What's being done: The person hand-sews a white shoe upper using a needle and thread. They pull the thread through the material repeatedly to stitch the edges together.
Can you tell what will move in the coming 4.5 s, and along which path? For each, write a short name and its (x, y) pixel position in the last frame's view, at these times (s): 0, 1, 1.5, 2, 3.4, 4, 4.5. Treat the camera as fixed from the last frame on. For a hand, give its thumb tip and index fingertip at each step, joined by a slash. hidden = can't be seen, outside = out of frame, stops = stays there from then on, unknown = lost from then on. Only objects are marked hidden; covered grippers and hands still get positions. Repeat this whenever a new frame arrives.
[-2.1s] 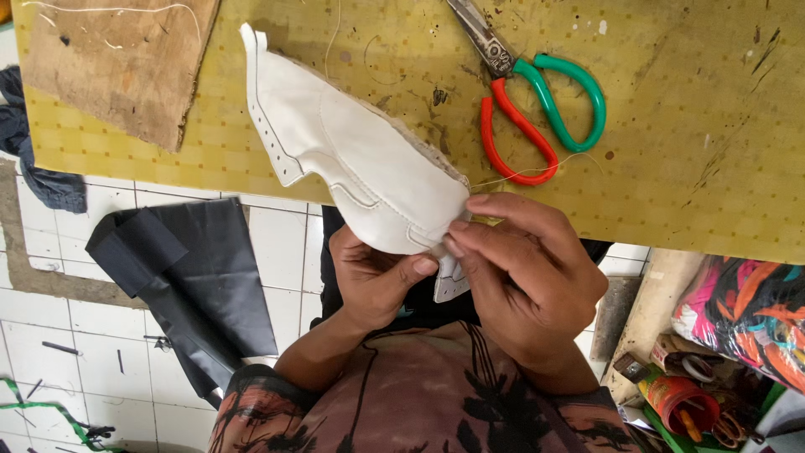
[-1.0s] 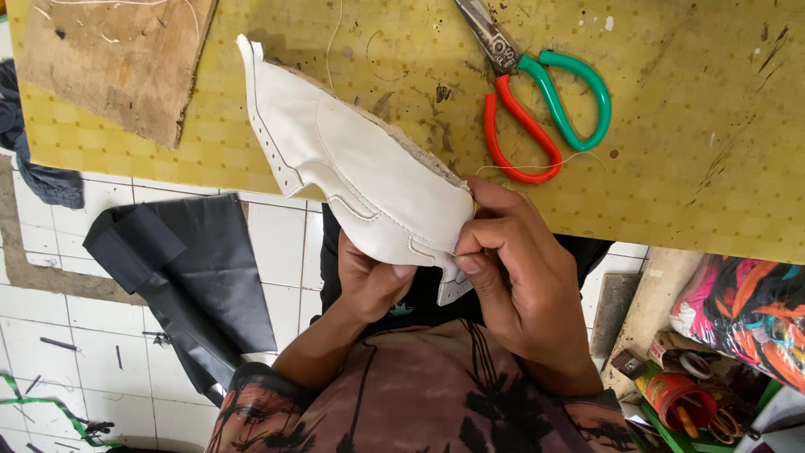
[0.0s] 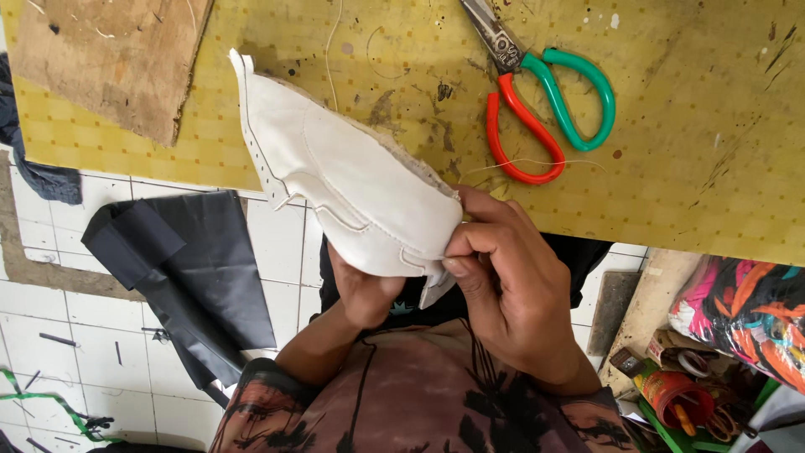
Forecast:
white leather shoe upper: (352, 182) (349, 174) (345, 175) (347, 175) (365, 138) (368, 129) (371, 125)
sewing awl needle with wooden handle: hidden (431, 259) (422, 253) (424, 251) (459, 215) (463, 198) (470, 197)
thin white thread: (497, 166) (497, 166) (497, 166) (497, 166) (497, 166) (464, 134) (469, 134)
left hand: (412, 263)/(378, 209) (412, 271)/(396, 248) (406, 273)/(390, 253) (410, 270)/(397, 254) (403, 222)/(411, 238) (419, 202)/(416, 205) (435, 202)/(429, 199)
right hand: (459, 253)/(453, 250) (460, 283)/(447, 259) (446, 277)/(435, 250) (450, 263)/(438, 246) (476, 213)/(463, 215) (483, 199)/(479, 201) (484, 191)/(472, 196)

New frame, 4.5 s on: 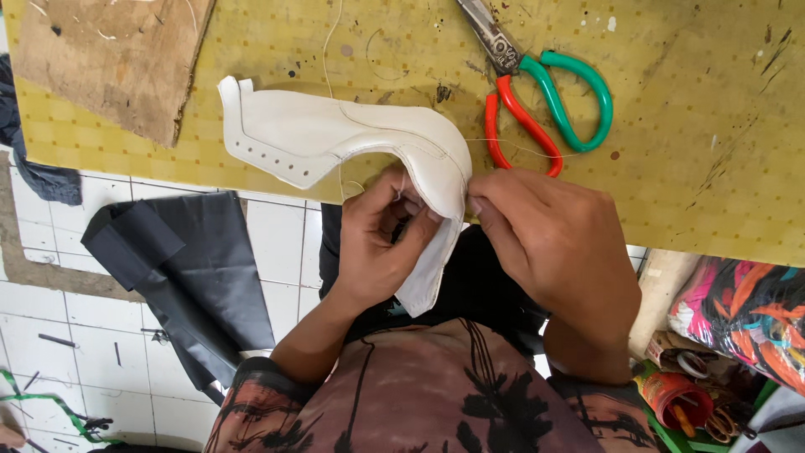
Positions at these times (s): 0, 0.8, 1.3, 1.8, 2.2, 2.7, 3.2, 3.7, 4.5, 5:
white leather shoe upper: (375, 130) (365, 132) (361, 128) (359, 153) (348, 201) (402, 181) (405, 188) (412, 196) (424, 224) (404, 208)
sewing awl needle with wooden handle: (473, 202) (485, 201) (462, 238) (492, 246) (516, 253) (549, 262) (547, 278) hidden hidden hidden
thin white thread: (472, 140) (469, 142) (463, 200) (462, 184) (561, 199) (498, 243) stops
left hand: (438, 206)/(432, 203) (435, 214)/(419, 198) (420, 208)/(415, 214) (415, 229)/(410, 229) (377, 281)/(359, 293) (421, 274)/(420, 244) (381, 319)/(433, 266) (440, 297)/(435, 262) (436, 315)/(427, 307) (421, 308)/(416, 276)
right hand: (486, 196)/(475, 200) (490, 201)/(486, 212) (478, 263)/(471, 238) (454, 198)/(447, 196) (690, 182)/(684, 157) (470, 272)/(513, 227) (474, 295)/(492, 264) (488, 266)/(495, 267) (483, 337)/(482, 317) (499, 298)/(514, 263)

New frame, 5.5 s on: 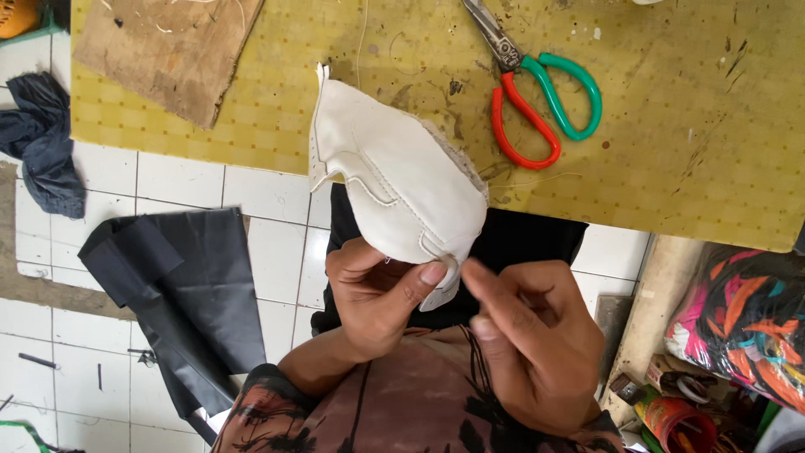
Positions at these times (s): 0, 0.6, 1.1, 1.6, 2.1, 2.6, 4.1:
white leather shoe upper: (402, 176) (399, 177) (396, 177) (397, 172) (406, 174) (409, 158) (429, 228)
sewing awl needle with wooden handle: hidden (453, 251) (450, 245) (454, 234) (477, 235) (491, 224) hidden
left hand: (442, 266)/(436, 254) (435, 265)/(427, 253) (435, 261)/(428, 253) (438, 256)/(431, 250) (457, 252)/(438, 266) (475, 236)/(464, 244) (481, 279)/(454, 308)
right hand: (481, 311)/(478, 267) (477, 271)/(466, 251) (475, 267)/(462, 247) (479, 262)/(467, 239) (501, 259)/(485, 237) (511, 238)/(491, 226) (523, 293)/(518, 280)

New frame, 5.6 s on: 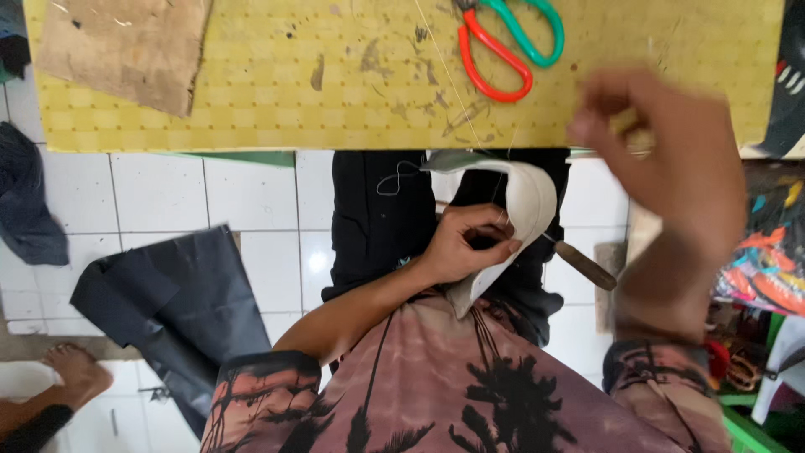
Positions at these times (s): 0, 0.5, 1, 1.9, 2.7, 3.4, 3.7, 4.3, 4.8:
white leather shoe upper: (531, 201) (524, 210) (533, 214) (534, 221) (530, 223) (543, 204) (539, 205) (523, 203) (517, 201)
thin white thread: (472, 126) (464, 105) (473, 96) (485, 105) (478, 49) (472, 27) (476, 32) (486, 95) (510, 90)
left hand: (516, 244)/(509, 237) (517, 250)/(513, 237) (522, 260)/(523, 244) (520, 280)/(526, 271) (520, 263)/(516, 254) (543, 226)/(536, 222) (538, 226)/(533, 217) (532, 232)/(524, 220) (530, 227)/(524, 210)

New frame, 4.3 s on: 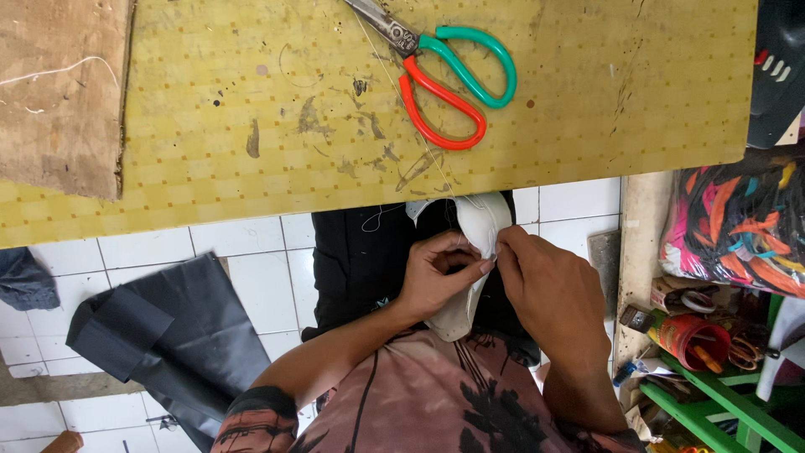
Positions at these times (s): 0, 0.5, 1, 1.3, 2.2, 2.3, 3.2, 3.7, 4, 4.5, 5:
white leather shoe upper: (478, 235) (469, 237) (459, 240) (462, 238) (465, 239) (464, 237) (455, 241) (453, 246) (452, 243) (446, 247) (445, 248)
sewing awl needle with wooden handle: hidden hidden (485, 256) (490, 272) hidden hidden hidden hidden hidden hidden hidden
thin white thread: (421, 138) (429, 149) (442, 167) (447, 171) (451, 178) (513, 224) (447, 178) stops
left hand: (488, 265)/(481, 252) (483, 264)/(477, 245) (461, 255)/(449, 249) (463, 259)/(460, 240) (469, 262)/(462, 228) (461, 255)/(434, 258) (445, 266)/(448, 250) (445, 268)/(447, 246) (445, 270)/(447, 247) (440, 272)/(437, 263) (442, 273)/(438, 263)
right hand: (501, 241)/(501, 249) (511, 259)/(497, 267) (491, 261)/(487, 268) (512, 307)/(519, 222) (511, 235)/(505, 240) (536, 224)/(532, 225) (478, 244)/(479, 238) (489, 260)/(484, 267) (482, 266)/(477, 273) (478, 273)/(473, 283) (479, 277)/(474, 286)

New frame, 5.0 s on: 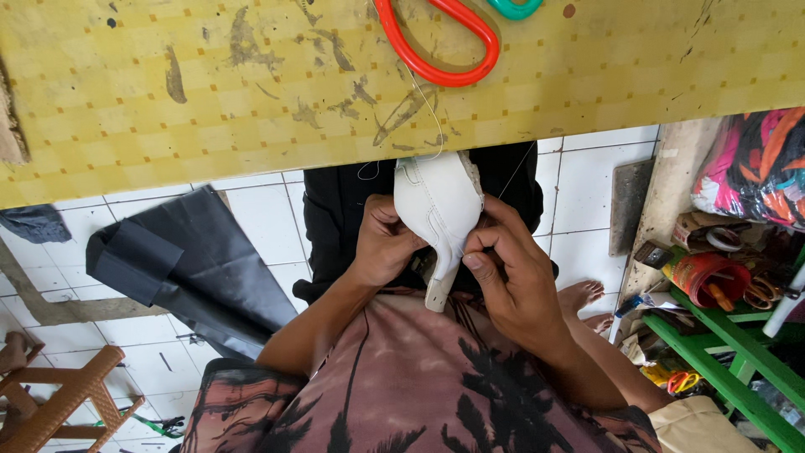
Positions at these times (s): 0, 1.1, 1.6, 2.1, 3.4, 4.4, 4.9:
white leather shoe upper: (439, 209) (454, 200) (458, 199) (458, 199) (466, 196) (473, 202) (472, 202)
left hand: (436, 235)/(432, 222) (461, 236)/(457, 224) (474, 232)/(462, 202) (472, 234)/(461, 203) (482, 230)/(471, 206) (462, 237)/(463, 230) (466, 220)/(471, 193)
right hand: (475, 250)/(470, 259) (543, 241)/(533, 207) (490, 238)/(481, 225) (494, 234)/(485, 222) (503, 230)/(489, 222) (506, 235)/(501, 220) (505, 235)/(506, 231)

